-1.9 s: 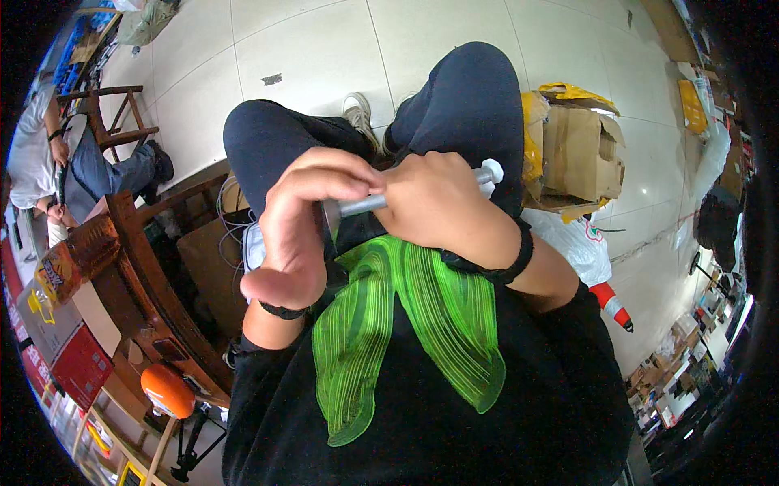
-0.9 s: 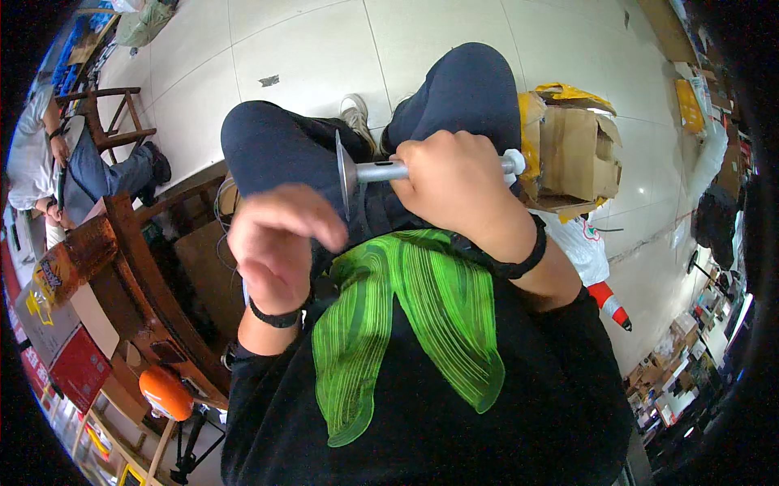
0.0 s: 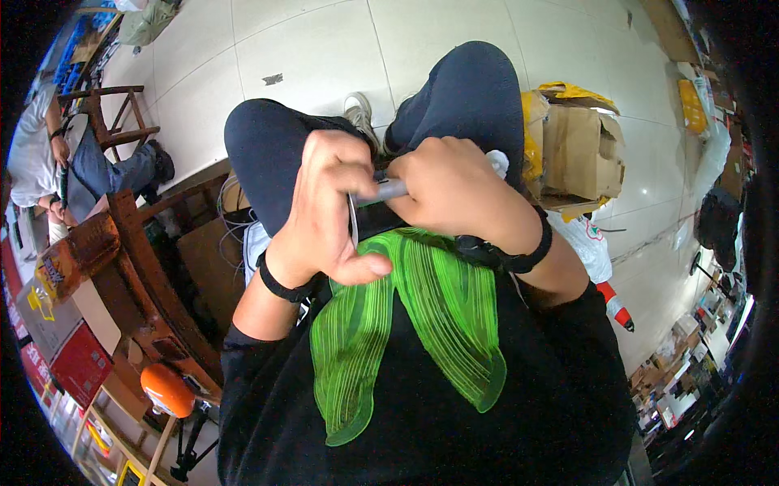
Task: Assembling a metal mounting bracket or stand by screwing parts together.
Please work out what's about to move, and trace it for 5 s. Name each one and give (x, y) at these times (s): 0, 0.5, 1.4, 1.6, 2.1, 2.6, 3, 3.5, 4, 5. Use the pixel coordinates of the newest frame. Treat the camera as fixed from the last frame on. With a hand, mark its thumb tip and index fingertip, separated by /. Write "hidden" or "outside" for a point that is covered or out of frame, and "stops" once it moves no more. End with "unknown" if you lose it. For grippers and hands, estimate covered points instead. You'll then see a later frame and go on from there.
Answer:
silver metal mounting bracket: (397, 188) (391, 187) (387, 185) (386, 193) (382, 175) (386, 170) (382, 182) (382, 171) (390, 193) (390, 158)
left hand: (395, 255)/(365, 184) (370, 208)/(349, 187) (318, 174)/(345, 156) (332, 217)/(341, 175) (267, 177)/(351, 143) (268, 218)/(342, 119) (334, 293)/(342, 158) (265, 202)/(340, 116) (378, 292)/(374, 163) (333, 290)/(356, 114)
right hand: (401, 195)/(411, 189) (401, 190)/(412, 185) (399, 188)/(411, 183) (394, 198)/(406, 193) (394, 181)/(406, 177) (394, 178)/(407, 173) (389, 190)/(402, 183) (393, 174)/(405, 170) (386, 199)/(398, 195) (394, 173)/(405, 171)

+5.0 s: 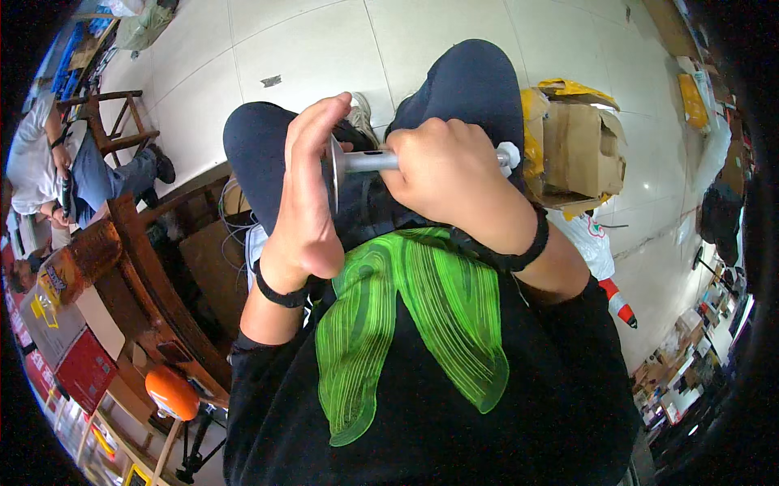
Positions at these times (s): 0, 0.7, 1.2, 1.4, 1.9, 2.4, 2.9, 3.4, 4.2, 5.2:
silver metal mounting bracket: (389, 160) (381, 201) (374, 167) (373, 184) (376, 162) (338, 260) (374, 179) (364, 278) (349, 156) (395, 144)
left hand: (333, 296)/(353, 117) (356, 311)/(373, 196) (266, 203)/(331, 113) (347, 251)/(344, 152) (261, 202)/(332, 100) (378, 286)/(388, 204) (251, 206)/(328, 134) (386, 316)/(392, 254) (232, 196)/(229, 160) (363, 200)/(340, 191)
right hand: (394, 174)/(405, 172) (364, 218)/(374, 216) (386, 168)/(396, 165) (376, 193)/(390, 191) (389, 163)/(397, 159) (371, 230)/(380, 225) (386, 179)/(397, 175) (371, 271)/(340, 254) (477, 86)/(454, 85) (472, 87)/(468, 110)

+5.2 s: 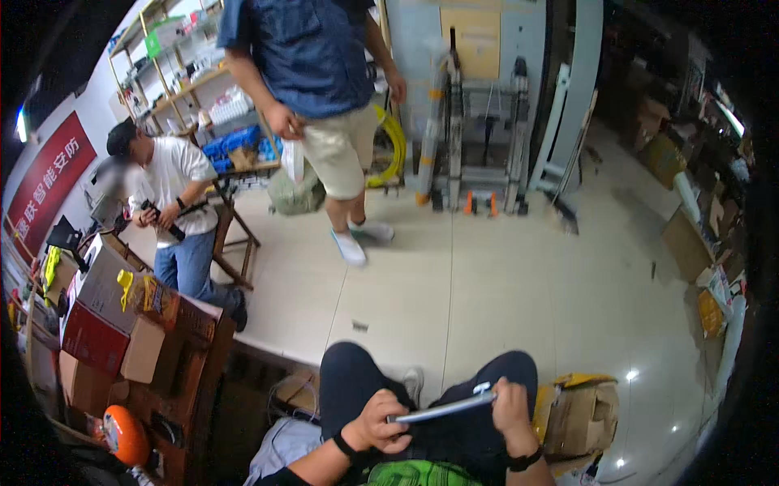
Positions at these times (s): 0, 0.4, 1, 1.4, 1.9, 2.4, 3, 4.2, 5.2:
silver metal mounting bracket: (443, 409) (442, 390) (442, 385) (441, 391) (446, 399) (450, 408) (452, 399) (437, 406) (436, 415)
left hand: (412, 434)/(406, 423) (408, 406)/(403, 390) (406, 390)/(403, 378) (405, 404)/(402, 389) (405, 401)/(402, 387) (414, 443)/(406, 437) (413, 421)/(406, 406) (387, 380)/(398, 384) (380, 437)/(368, 418)
right hand: (500, 383)/(494, 397) (495, 371)/(494, 380) (496, 369)/(494, 379) (494, 376)/(493, 377) (502, 381)/(501, 387) (504, 367)/(489, 393) (510, 373)/(500, 384) (486, 400)/(497, 398) (499, 392)/(486, 403)

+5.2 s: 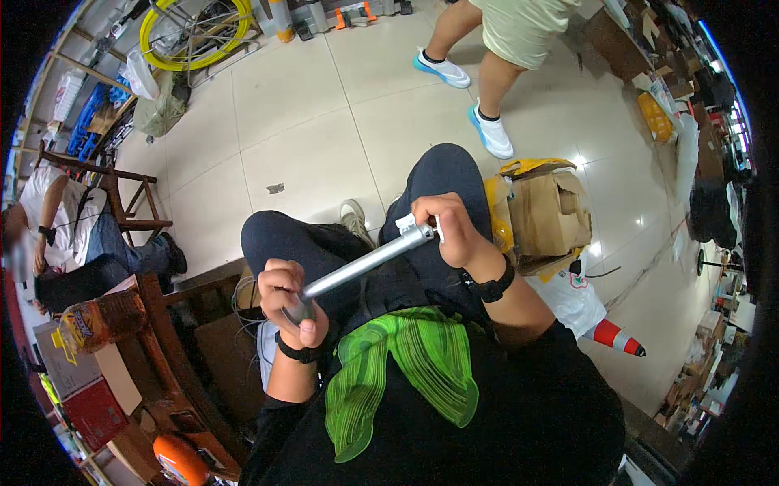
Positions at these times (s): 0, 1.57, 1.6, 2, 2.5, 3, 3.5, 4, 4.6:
silver metal mounting bracket: (365, 262) (353, 250) (353, 248) (351, 245) (346, 245) (348, 238) (349, 241) (355, 250) (351, 249)
left hand: (315, 321)/(294, 301) (296, 301)/(276, 282) (296, 299)/(276, 280) (287, 286)/(272, 267) (284, 277)/(273, 260) (274, 265)/(276, 253) (275, 245)/(289, 250) (279, 277)/(279, 263) (297, 293)/(281, 274)
right hand: (432, 205)/(424, 223) (418, 189)/(415, 218) (418, 188)/(413, 216) (412, 182)/(409, 224) (408, 187)/(409, 222) (409, 178)/(412, 218) (410, 202)/(417, 205) (419, 207)/(427, 214) (426, 186)/(432, 210)

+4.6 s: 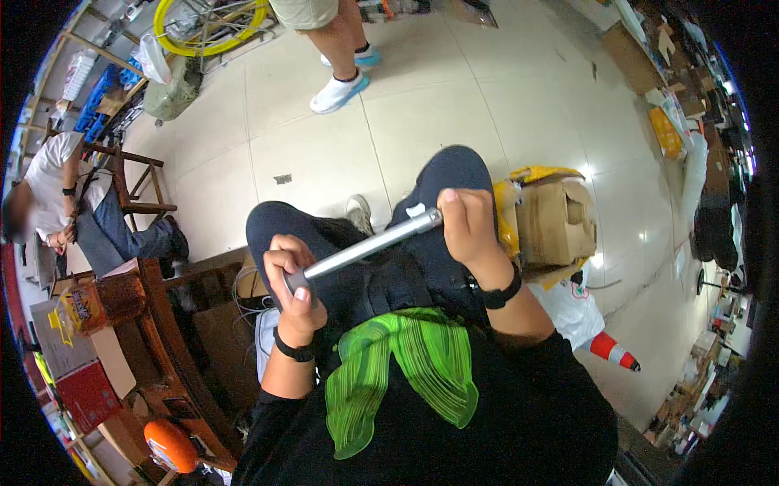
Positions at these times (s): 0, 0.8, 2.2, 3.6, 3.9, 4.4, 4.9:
silver metal mounting bracket: (366, 248) (378, 247) (359, 252) (358, 275) stops
left hand: (311, 286)/(295, 267) (338, 285)/(321, 268) (287, 287)/(281, 263) (254, 324)/(251, 291) (257, 333)/(251, 299) stops
right hand: (443, 193)/(447, 217) (442, 205)/(440, 207) (437, 226)/(435, 210) (452, 249)/(462, 241) (446, 287)/(440, 233) (444, 282)/(445, 253) (447, 283)/(457, 237)

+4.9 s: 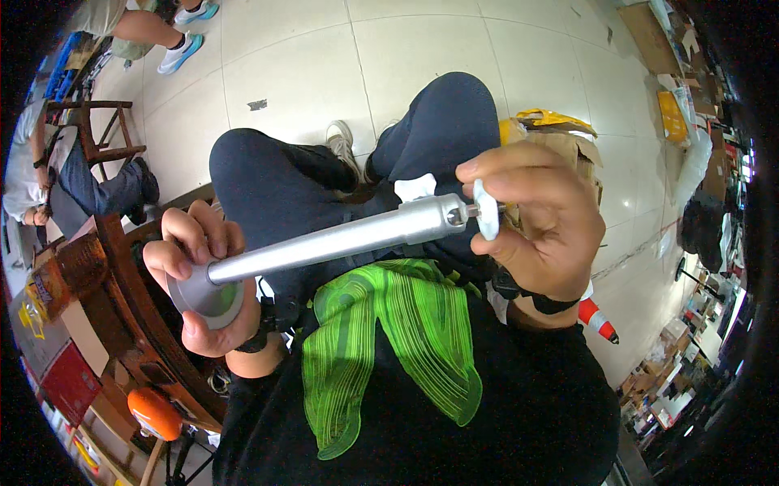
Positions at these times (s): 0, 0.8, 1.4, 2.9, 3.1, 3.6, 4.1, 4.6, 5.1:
silver metal mounting bracket: (337, 242) (328, 224) (322, 214) (364, 226) (378, 252) (367, 236) (383, 206) (376, 201) (371, 194)
left hand: (195, 330)/(183, 271) (203, 323)/(190, 267) (200, 300)/(192, 247) (224, 237)/(247, 211) (241, 282)/(244, 241) (285, 302)/(256, 250) (292, 240)/(284, 206) (297, 268)/(259, 236) (256, 208)/(268, 185)
right hand: (464, 247)/(489, 183) (460, 227)/(464, 161) (461, 212)/(454, 150) (480, 224)/(483, 192) (485, 232)/(494, 211) (493, 201)/(487, 191) (493, 175)/(494, 178) (484, 140)/(478, 168) (469, 177)/(482, 172)

